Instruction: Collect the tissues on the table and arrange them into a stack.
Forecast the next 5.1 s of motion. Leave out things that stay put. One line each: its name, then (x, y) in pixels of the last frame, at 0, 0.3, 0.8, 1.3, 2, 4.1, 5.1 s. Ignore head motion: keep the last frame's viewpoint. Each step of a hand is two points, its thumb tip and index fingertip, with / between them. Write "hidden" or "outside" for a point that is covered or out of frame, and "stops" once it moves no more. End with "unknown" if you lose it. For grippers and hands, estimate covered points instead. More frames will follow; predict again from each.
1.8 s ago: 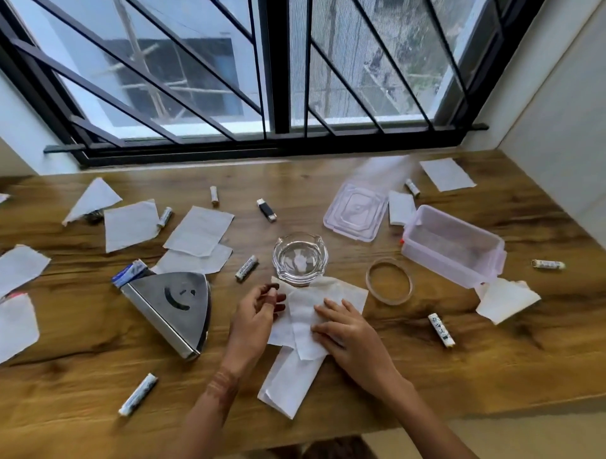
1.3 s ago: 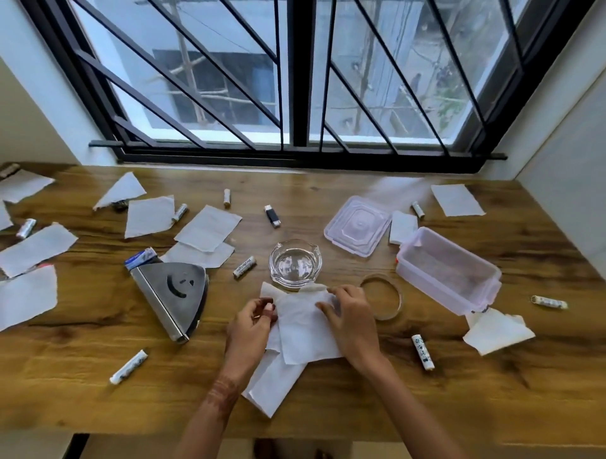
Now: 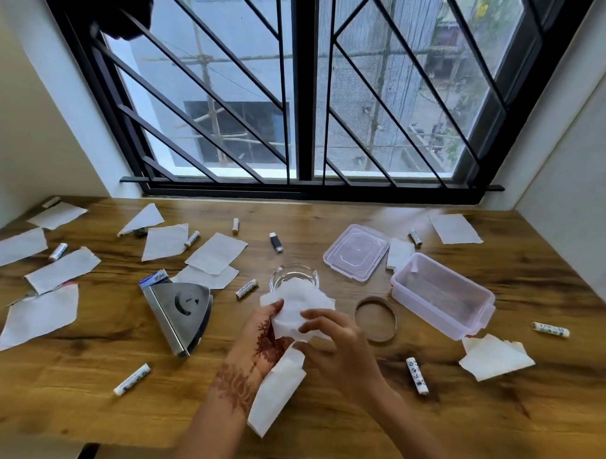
stack of white tissues: (297, 307) (275, 310) (227, 322) (239, 337) (242, 333) (355, 317) (367, 318)
white tissue: (276, 344) (276, 344) (282, 336) (311, 303) hidden hidden hidden
creased white tissue: (495, 357) (495, 357) (495, 357) (495, 357) (495, 357) (495, 357) (527, 297)
left hand: (287, 299)/(300, 307) (263, 303)/(270, 305) (215, 313)/(215, 321) (221, 320)/(226, 327) (226, 323)/(221, 325) (333, 301)/(341, 308) (347, 294)/(358, 293)
right hand: (291, 342)/(295, 329) (325, 320)/(330, 316) (300, 316)/(309, 311) (321, 285)/(322, 287) (286, 315)/(283, 313) (461, 312)/(460, 306) (545, 278)/(556, 280)

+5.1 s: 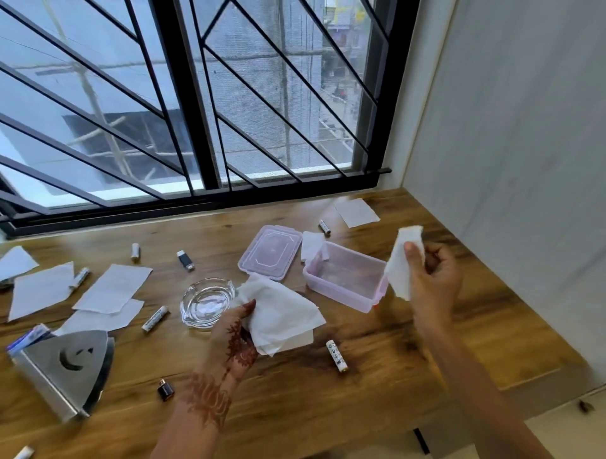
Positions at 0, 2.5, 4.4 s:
stack of white tissues: (280, 315) (249, 247) (238, 249)
square white tissue: (357, 212) (259, 209) hidden
small folded white tissue: (312, 246) hidden (300, 212)
left hand: (256, 298)/(269, 294) (236, 240)/(249, 240) (227, 244)/(236, 243)
right hand: (411, 242)/(419, 242) (263, 224)/(263, 228) (301, 211)/(313, 203)

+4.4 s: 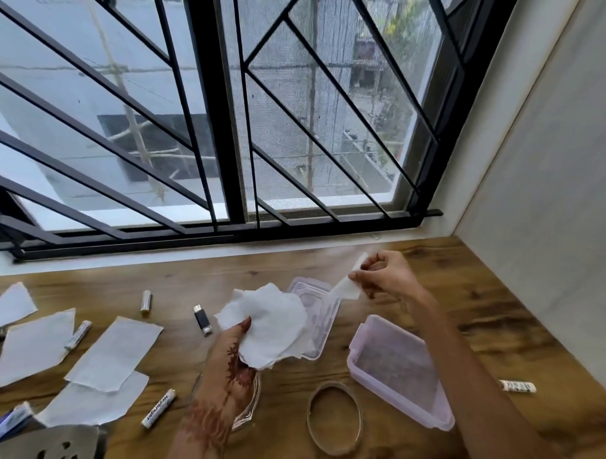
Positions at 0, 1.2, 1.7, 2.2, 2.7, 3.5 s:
stack of white tissues: (268, 324) (75, 434) outside outside outside outside
white tissue: (115, 353) (115, 353) (122, 343) (23, 318) hidden hidden
white tissue: (95, 401) (95, 401) (95, 401) (95, 401) (95, 401) (96, 373)
left hand: (255, 317)/(266, 315) (39, 436)/(83, 419) outside outside outside/(2, 397) outside
right hand: (348, 278)/(365, 270) (109, 368)/(107, 361) (144, 329)/(153, 330) (15, 351)/(11, 349) outside (126, 364)/(124, 366)

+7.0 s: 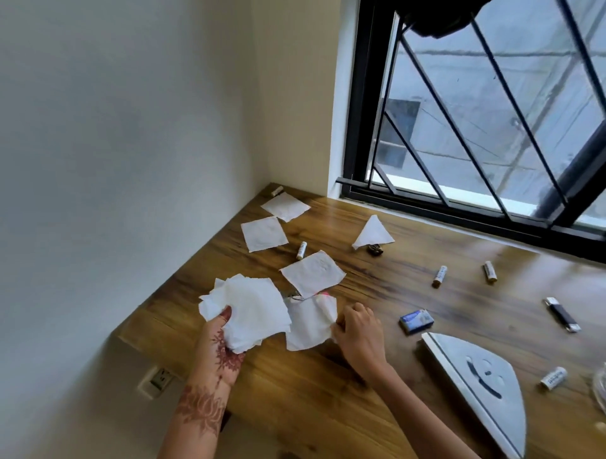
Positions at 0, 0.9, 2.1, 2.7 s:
stack of white tissues: (248, 310) (246, 289) (261, 272) (269, 258)
white tissue: (312, 273) (312, 273) (338, 245) hidden
left hand: (238, 304)/(250, 306) (234, 278)/(251, 290) (249, 263)/(257, 268) (257, 247)/(271, 256)
right hand: (334, 316)/(336, 318) (245, 289)/(252, 263) (339, 233)/(341, 235) (257, 265)/(256, 256)

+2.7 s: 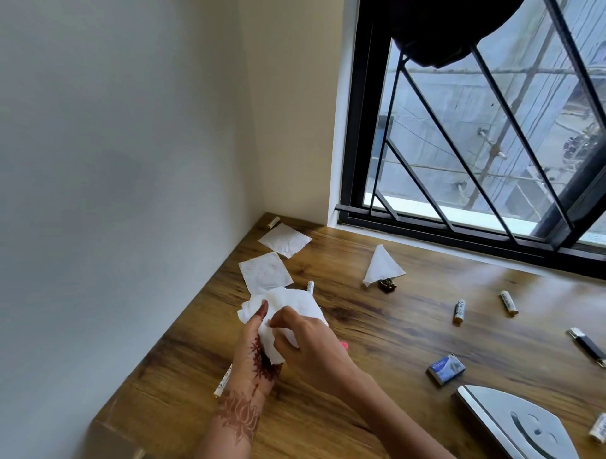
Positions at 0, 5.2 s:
stack of white tissues: (282, 314) (240, 302)
left hand: (268, 302)/(285, 312) (225, 294)/(233, 291)
right hand: (272, 328)/(268, 314) (302, 248)/(304, 250)

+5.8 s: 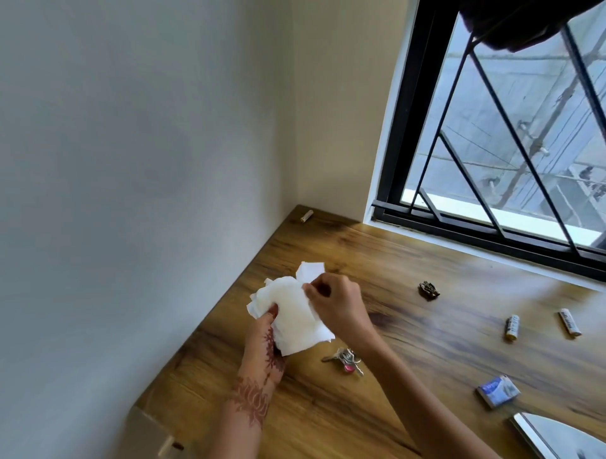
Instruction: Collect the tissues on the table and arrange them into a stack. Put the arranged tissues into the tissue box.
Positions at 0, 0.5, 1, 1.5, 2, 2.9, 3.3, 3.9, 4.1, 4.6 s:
stack of white tissues: (289, 314) (310, 322) (401, 372) (505, 422) outside outside outside outside outside outside
steel smiley-face tissue holder: (561, 439) (561, 439) (561, 439) (552, 457) outside outside outside stops
left hand: (280, 303)/(289, 310) (313, 319)/(324, 324) (388, 351)/(398, 344) (490, 399)/(498, 387) (522, 454)/(519, 434) outside/(550, 446) outside outside outside outside
right hand: (304, 281)/(308, 294) (323, 320)/(314, 333) (470, 365)/(457, 362) outside outside outside outside outside outside outside

